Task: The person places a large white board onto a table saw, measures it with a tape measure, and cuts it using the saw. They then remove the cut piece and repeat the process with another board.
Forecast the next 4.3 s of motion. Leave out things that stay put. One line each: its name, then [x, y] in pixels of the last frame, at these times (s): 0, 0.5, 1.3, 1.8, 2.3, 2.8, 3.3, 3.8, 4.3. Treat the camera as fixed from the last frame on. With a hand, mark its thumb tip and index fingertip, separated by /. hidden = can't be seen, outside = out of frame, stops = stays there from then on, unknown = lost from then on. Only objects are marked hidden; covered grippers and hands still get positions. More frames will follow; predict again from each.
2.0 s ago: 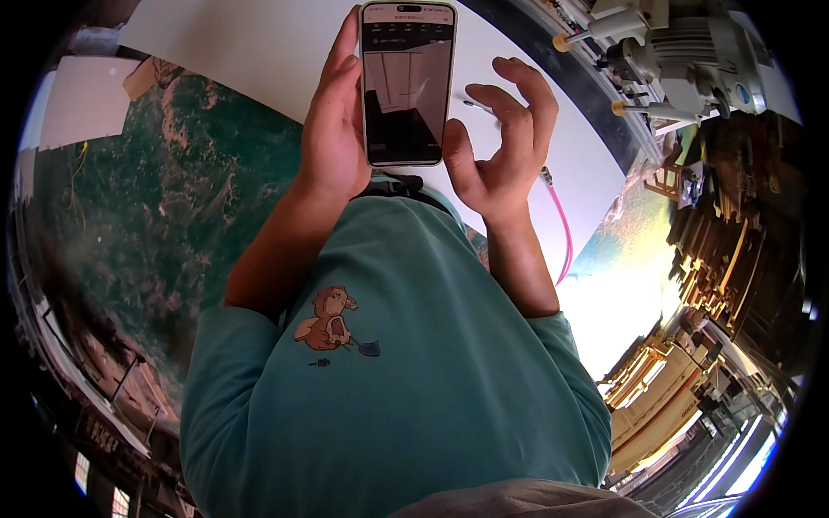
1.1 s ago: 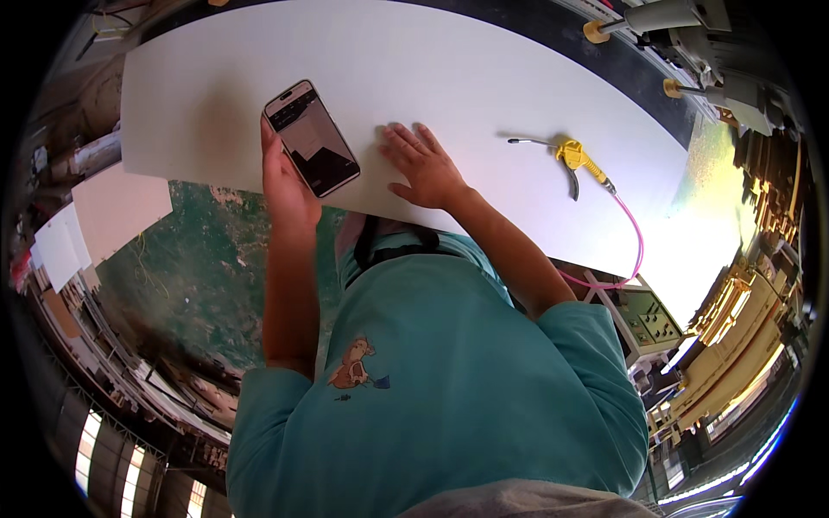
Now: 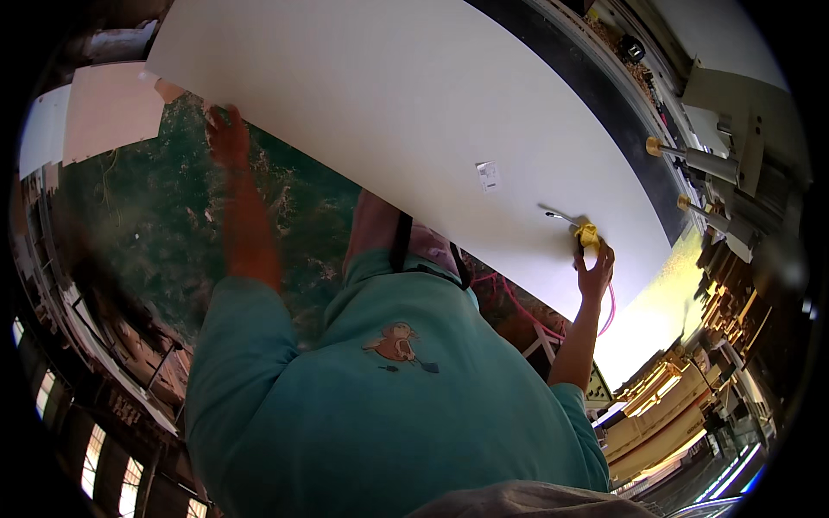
yellow air blow gun with pink hose: [587, 236] [557, 322] [609, 367] [581, 135] [622, 142] [657, 314] [637, 342] [613, 409] [547, 484]
long white board: [434, 136] [455, 98] [467, 77] [420, 95] [416, 91] [465, 93] [630, 79] [604, 112] [409, 227]
left hand: [233, 107]/[214, 109] [422, 176]/[410, 145] [360, 126]/[363, 126] [310, 163]/[327, 152] [284, 150]/[300, 133] [229, 212]/[248, 176] outside [122, 395]/[99, 323] [288, 137]/[323, 104]
right hand: [577, 257]/[604, 240] [545, 332]/[563, 324] [607, 360]/[601, 365] [579, 151]/[582, 137] [612, 155]/[617, 144] [646, 301]/[646, 292] [636, 331]/[637, 316] [614, 390]/[614, 380] [573, 455]/[582, 456]

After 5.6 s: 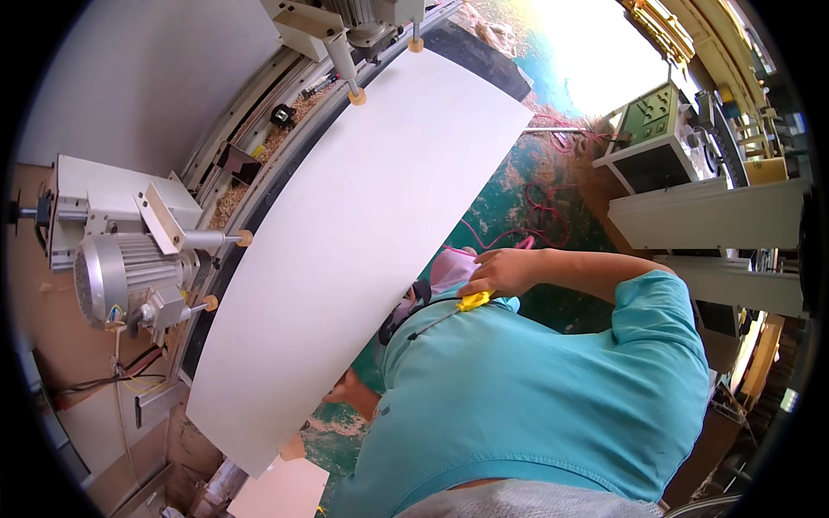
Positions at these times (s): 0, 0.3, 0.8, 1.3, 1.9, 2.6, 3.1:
yellow air blow gun with pink hose: [474, 300] [562, 142] [593, 142] [560, 102] [428, 176] [268, 341] [289, 441]
long white board: [343, 240] [348, 229] [384, 159] [398, 164] [329, 243] [329, 243] [277, 314]
left hand: [303, 385]/[306, 362] [319, 368]/[320, 373] [457, 101]/[433, 82] [458, 120]/[448, 104] [382, 300]/[359, 301] [316, 404]/[300, 407] [276, 444]/[283, 442]
right hand: [483, 298]/[461, 290] [552, 161]/[556, 145] [594, 148]/[588, 136] [564, 108]/[559, 98] [436, 185]/[429, 170] [276, 349]/[268, 334] [292, 445]/[292, 436]

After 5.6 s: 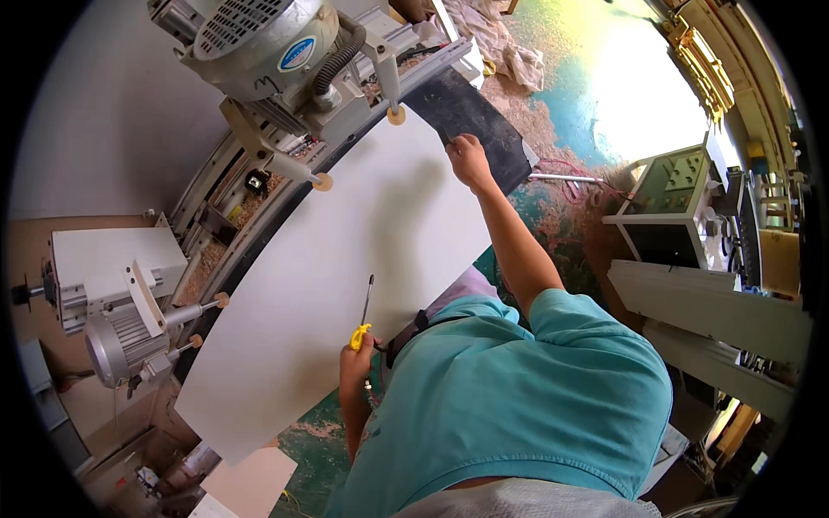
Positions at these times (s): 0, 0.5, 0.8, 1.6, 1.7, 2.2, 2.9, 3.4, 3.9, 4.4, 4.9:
yellow air blow gun with pink hose: [359, 338] [380, 323] [382, 347] [393, 369] [390, 370] [396, 368] [366, 445] [332, 498] [299, 508] [299, 513] [324, 515]
small flat metal scraper blade: [447, 144] [400, 140] [398, 110] [445, 173] [494, 211] [422, 168] [279, 236] [198, 358] [172, 386] [202, 423] [236, 457]
left hand: [367, 334]/[377, 343] [389, 316]/[399, 331] [390, 339]/[400, 350] [401, 361]/[410, 376] [399, 364]/[408, 377] [403, 366]/[408, 376] [365, 445]/[376, 442] [325, 494]/[331, 488] [294, 505]/[299, 500] [293, 510]/[298, 506] [318, 512]/[324, 510]
right hand: [445, 152]/[448, 149] [414, 142]/[413, 142] [407, 112]/[403, 110] [456, 163]/[451, 163] [505, 204]/[501, 204] [439, 170]/[434, 166] [280, 244]/[275, 234] [204, 363]/[200, 358] [176, 390]/[174, 384] [266, 472]/[267, 472] [228, 452]/[235, 455]

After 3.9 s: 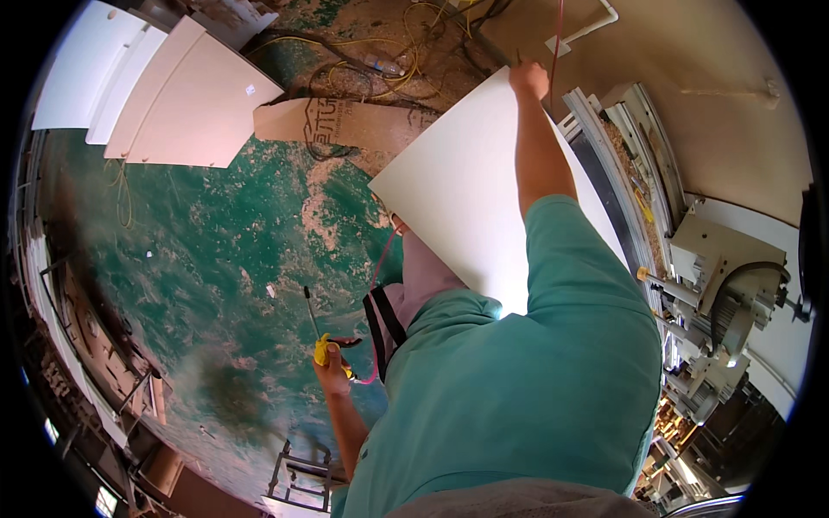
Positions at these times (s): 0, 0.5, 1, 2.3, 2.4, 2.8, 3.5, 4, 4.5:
yellow air blow gun with pink hose: [323, 350] [297, 342] [316, 379] [485, 447] [491, 448] [535, 445] [558, 450] [546, 458] [492, 453]
small flat metal scraper blade: [518, 57] [449, 101] [366, 166] [567, 344] [552, 348] [585, 414] [614, 394] [633, 378] [608, 362]
left hand: [329, 342]/[339, 341] [306, 338]/[315, 339] [324, 374]/[332, 378] [492, 447]/[491, 444] [499, 447]/[496, 444] [542, 443]/[539, 444] [564, 451]/[554, 453] [551, 460]/[542, 457] [499, 453]/[492, 454]
right hand: [513, 67]/[516, 60] [347, 240]/[338, 234] [391, 158]/[372, 163] [576, 351]/[563, 347] [573, 349]/[557, 348] [592, 414]/[586, 414] [583, 432]/[581, 430] [630, 383]/[632, 378] [607, 366]/[608, 360]

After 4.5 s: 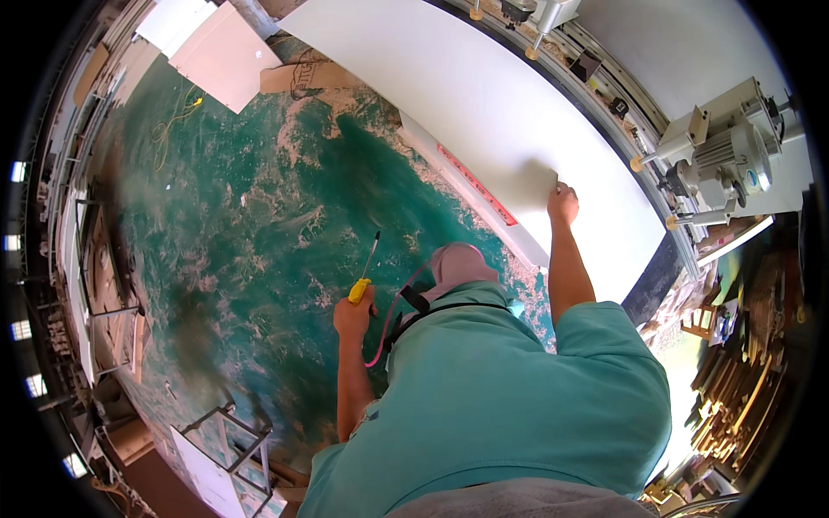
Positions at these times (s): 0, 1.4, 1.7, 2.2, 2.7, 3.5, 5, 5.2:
yellow air blow gun with pink hose: [359, 290] [228, 73] [227, 65] [220, 78] [225, 58] [319, 38] [559, 120] [575, 141]
small flat metal scraper blade: [557, 181] hidden [274, 46] [276, 43] [259, 43] [296, 226] hidden hidden
left hand: [367, 286]/[368, 306] [233, 68]/[233, 77] [231, 60]/[230, 70] [224, 74]/[222, 83] [228, 59]/[224, 68] [320, 43]/[309, 50] [562, 127]/[560, 122] [556, 153]/[562, 143]
right hand: [557, 186]/[557, 181] [327, 6]/[326, 9] [280, 43]/[278, 45] [279, 46]/[280, 44] [261, 51]/[265, 48] [295, 222]/[300, 230] [684, 129]/[694, 122] [558, 150]/[560, 142]

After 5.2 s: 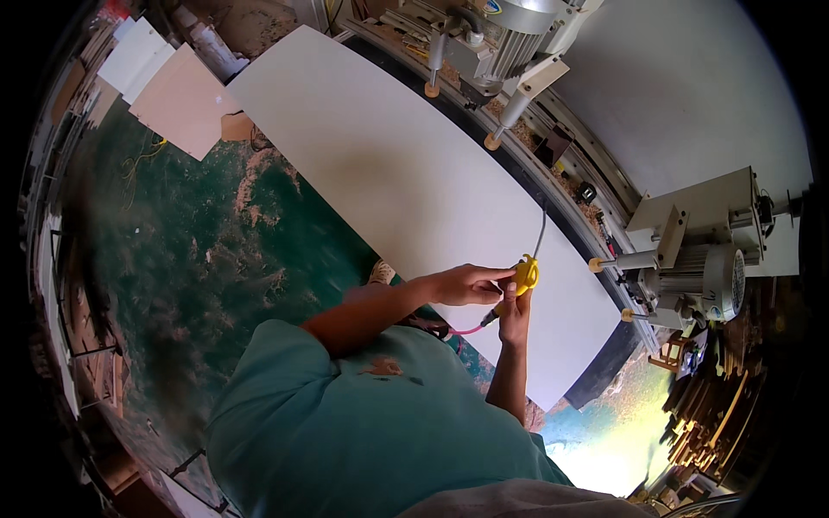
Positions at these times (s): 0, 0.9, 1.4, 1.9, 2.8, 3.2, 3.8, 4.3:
yellow air blow gun with pink hose: [526, 273] [505, 473] [508, 444] [498, 450] [506, 442] [496, 356] [588, 433] [575, 347]
long white board: [434, 201] [452, 230] [462, 237] [458, 249] [441, 232] [452, 217] [420, 228] [416, 229]
left hand: [501, 297]/[512, 274] [548, 282]/[562, 269] [582, 322]/[598, 302] [582, 350]/[602, 327] [468, 306]/[481, 293] [356, 224]/[346, 210] [479, 362]/[474, 352] [514, 404]/[501, 398]
right hand: [506, 284]/[512, 265] [498, 469]/[499, 471] [505, 447]/[508, 441] [496, 449]/[500, 444] [504, 444]/[506, 444] [492, 372]/[502, 360] [586, 438]/[589, 427] [579, 353]/[581, 338]

